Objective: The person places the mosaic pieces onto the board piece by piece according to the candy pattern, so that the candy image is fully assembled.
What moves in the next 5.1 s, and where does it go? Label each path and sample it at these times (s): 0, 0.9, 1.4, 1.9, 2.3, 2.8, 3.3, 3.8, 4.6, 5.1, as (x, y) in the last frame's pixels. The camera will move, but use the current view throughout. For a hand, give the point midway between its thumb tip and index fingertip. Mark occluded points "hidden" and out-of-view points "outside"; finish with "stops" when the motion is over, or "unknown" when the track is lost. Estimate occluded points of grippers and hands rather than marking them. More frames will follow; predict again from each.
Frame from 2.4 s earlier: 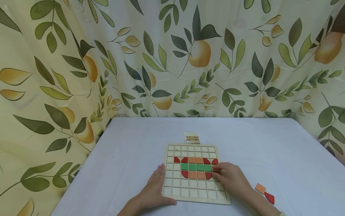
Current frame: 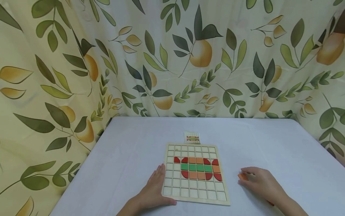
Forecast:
orange square mosaic piece: (243, 176) (234, 173) (221, 169) (206, 168) (195, 168) (187, 168) (181, 167) (178, 167) stops
right hand: (245, 177) (240, 172) (226, 168) (212, 167) (200, 167) (192, 167) (187, 167) (183, 165) stops

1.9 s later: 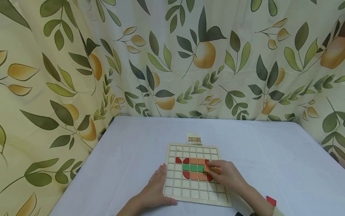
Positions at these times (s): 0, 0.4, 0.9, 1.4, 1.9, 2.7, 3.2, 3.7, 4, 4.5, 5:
orange square mosaic piece: (208, 169) (197, 168) (189, 168) (183, 168) (179, 167) stops
right hand: (213, 168) (201, 168) (194, 168) (188, 167) (185, 165) (183, 166) (185, 166) (197, 170) (206, 173) (221, 178) (235, 185)

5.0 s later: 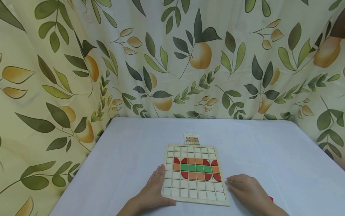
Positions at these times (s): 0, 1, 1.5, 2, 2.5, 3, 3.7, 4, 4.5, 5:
red quarter-circle mosaic piece: (271, 199) (269, 199) (270, 199) (270, 199) (263, 192) (253, 185) (251, 184) (242, 180) (225, 177) (209, 177)
right hand: (233, 183) (266, 198) unknown

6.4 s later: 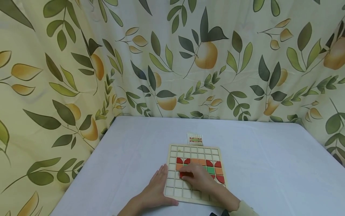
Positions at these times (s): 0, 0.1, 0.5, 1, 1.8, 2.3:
right hand: (186, 174) (186, 174) (186, 174) (184, 173) (197, 172) unknown

